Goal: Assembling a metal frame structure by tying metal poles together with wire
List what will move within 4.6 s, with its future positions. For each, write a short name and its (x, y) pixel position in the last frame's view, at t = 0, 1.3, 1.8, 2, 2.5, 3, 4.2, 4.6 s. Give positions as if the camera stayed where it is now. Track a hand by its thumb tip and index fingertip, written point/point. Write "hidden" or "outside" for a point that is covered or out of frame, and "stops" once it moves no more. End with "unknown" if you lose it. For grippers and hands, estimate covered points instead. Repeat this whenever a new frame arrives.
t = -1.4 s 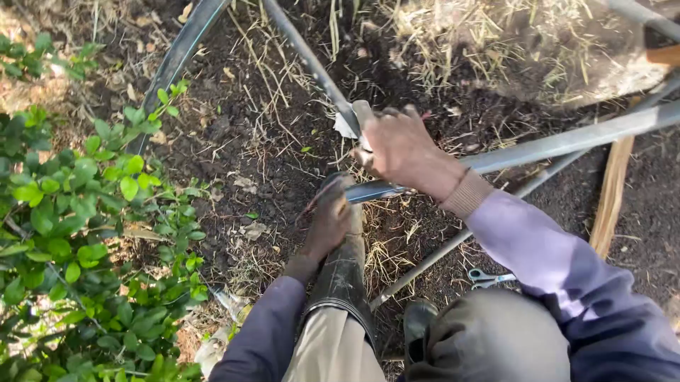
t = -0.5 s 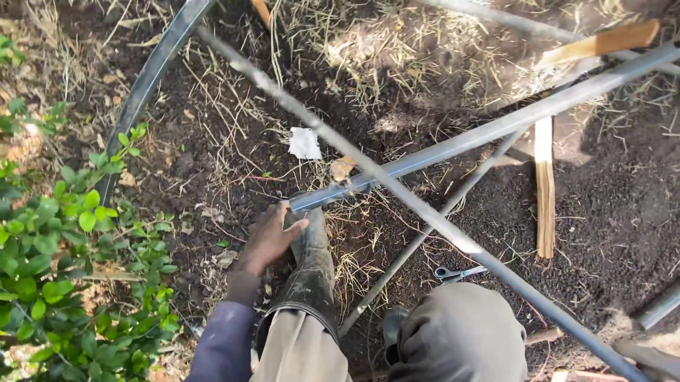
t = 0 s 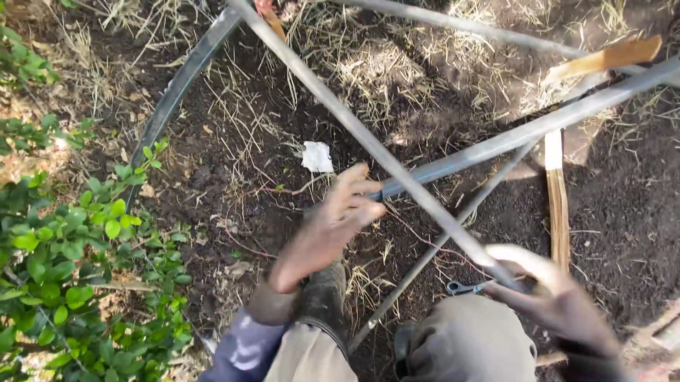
long thin grey pole: (372, 143) (316, 106) (333, 113) (334, 118) (337, 129) (346, 139) (336, 140) (336, 133)
medium grey-green pole: (499, 34) hidden hidden hidden (670, 353) (505, 215) stops
left hand: (375, 206)/(377, 178) (325, 93)/(326, 88) (319, 82)/(326, 75) (327, 98)/(332, 92) (323, 101)/(331, 97) (359, 183)/(353, 153) (344, 207)/(365, 181) (354, 190)/(369, 184)

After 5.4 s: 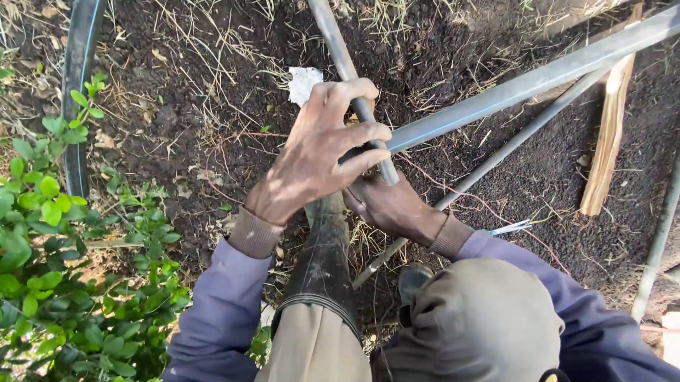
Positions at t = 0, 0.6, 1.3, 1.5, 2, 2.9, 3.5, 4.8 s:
long thin grey pole: (345, 64) (332, 53) (351, 84) stops
thin dark tie wire: hidden hidden hidden hidden hidden (374, 164) (347, 155) (360, 154)
left hand: (389, 149)/(385, 137) (366, 133)/(378, 122) (349, 150)/(331, 135) (343, 132)/(333, 120) (344, 132)/(333, 133) (352, 159)/(347, 158) (352, 159)/(345, 156) (356, 157)/(351, 151)
right hand: (346, 198)/(364, 203) (360, 184)/(366, 197) (303, 124)/(341, 140) (296, 106)/(327, 127) (303, 98)/(351, 114) (447, 170)/(422, 172) (352, 130)/(339, 130) (367, 127)/(353, 136)

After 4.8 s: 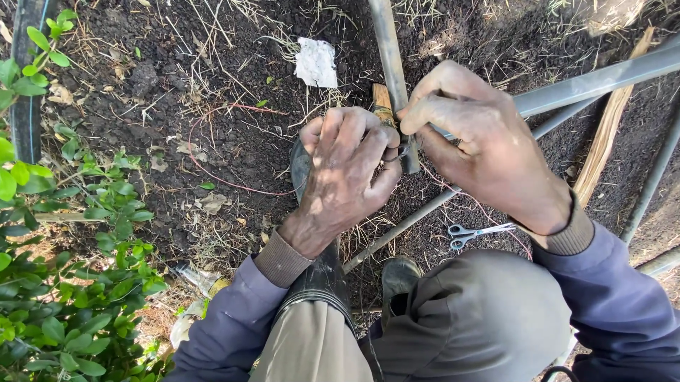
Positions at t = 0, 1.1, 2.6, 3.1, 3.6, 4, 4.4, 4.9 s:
thin dark tie wire: (402, 149) (404, 132) (411, 152) (411, 146) (403, 142) (401, 143) (407, 146) (416, 161)
left hand: (392, 151)/(389, 143) (403, 136)/(403, 106) (395, 155)/(390, 150) (383, 149)/(383, 143) (359, 138)/(364, 130) (363, 131)/(365, 116) (373, 123)/(388, 129) (399, 151)/(402, 143)
right hand: (415, 120)/(403, 129) (422, 137)/(424, 144) (429, 176)/(440, 181) (433, 172)/(440, 180) (426, 164)/(433, 173) (418, 168)/(417, 170) (429, 163)/(442, 173) (438, 194)/(460, 202)

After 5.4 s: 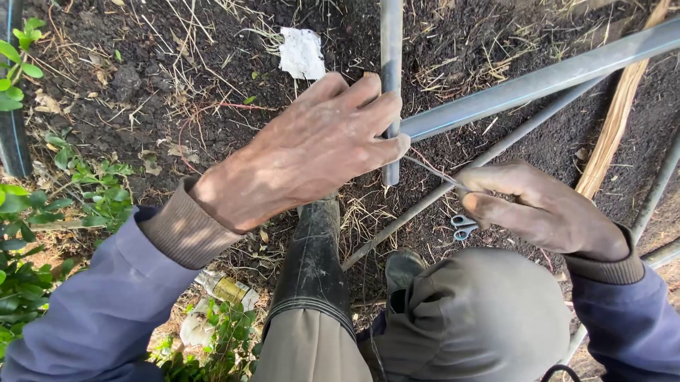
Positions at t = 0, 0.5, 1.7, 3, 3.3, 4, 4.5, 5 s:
long thin grey pole: (391, 58) (388, 53) outside (344, 7) (354, 30) stops
thin dark tie wire: (427, 168) (439, 180) (416, 169) (420, 170) (429, 141) (385, 140) stops
left hand: (379, 147)/(391, 138) (405, 155)/(386, 157) (390, 162)/(410, 139) (395, 149)/(409, 137) (404, 154)/(396, 144) (373, 151)/(355, 160) (366, 151)/(368, 152) (366, 160)/(367, 161)
right hand: (470, 202)/(495, 218) (492, 212)/(517, 233) (458, 211)/(493, 231) (464, 182)/(471, 192) (477, 155)/(475, 145) (383, 174)/(402, 168) (387, 168)/(397, 162) (388, 168)/(401, 163)

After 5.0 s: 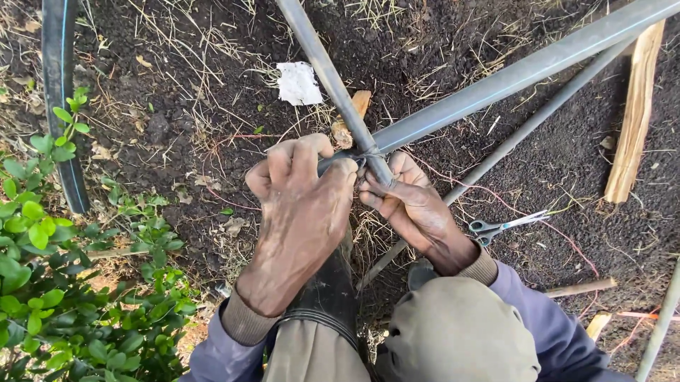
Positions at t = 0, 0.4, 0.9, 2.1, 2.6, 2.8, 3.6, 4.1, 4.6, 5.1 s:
long thin grey pole: (322, 66) (322, 66) (322, 66) (322, 66) (322, 66) (322, 66) (322, 66) (337, 59) (331, 61) (323, 51)
thin dark tie wire: (367, 157) (369, 159) (370, 160) (364, 155) (371, 156) (370, 156) (396, 173) (420, 155) (443, 138) (431, 147)
left hand: (340, 178)/(342, 178) (351, 176)/(350, 187) (363, 184)/(367, 180) (358, 167)/(360, 162) (359, 165)/(364, 164) (354, 162)/(361, 159) (379, 141)/(384, 148) (425, 109)/(433, 75) (400, 161)/(390, 151) (385, 159)/(396, 157)
right hand: (377, 182)/(391, 177) (377, 183)/(395, 182) (373, 181)/(387, 175) (371, 179)/(378, 176) (373, 168)/(395, 164) (371, 168)/(389, 164) (375, 173)/(391, 170) (382, 170)/(396, 154) (419, 130)/(436, 150) (425, 149)/(421, 179)

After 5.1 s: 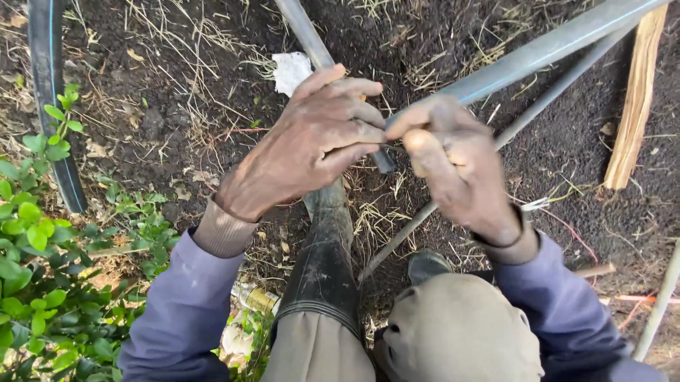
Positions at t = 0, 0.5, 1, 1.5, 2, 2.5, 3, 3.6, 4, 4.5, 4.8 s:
long thin grey pole: (313, 45) (301, 32) (284, 2) outside stops
short thin grey pole: (512, 131) (512, 131) (512, 131) (512, 131) (512, 131) (512, 131) (512, 131) (512, 131) (512, 131) (621, 72) (679, 215)
thin dark tie wire: (422, 137) (410, 147) (398, 157) (410, 155) (410, 155) (410, 155) hidden hidden hidden hidden hidden
thin red wire: (552, 215) (552, 215) (552, 215) (552, 215) (552, 215) (627, 202) (639, 204) outside outside (549, 192) (588, 223)
left hand: (378, 151)/(388, 149) (379, 157)/(389, 149) (386, 166)/(391, 143) (377, 155)/(376, 131) (277, 189)/(270, 185) (383, 221)/(381, 212) (411, 228)/(402, 228) (620, 306)/(625, 281) (628, 183)/(622, 162) (578, 146)/(569, 119) (587, 212)/(559, 202)
right hand: (415, 140)/(413, 170) (417, 140)/(418, 191) (459, 161)/(457, 199) (508, 181)/(521, 200) (538, 221)/(564, 227) (565, 230)/(587, 232) (614, 254)/(646, 257) (616, 258)/(648, 261) (603, 246)/(640, 251) (612, 245)/(640, 252) (619, 248)/(644, 255)

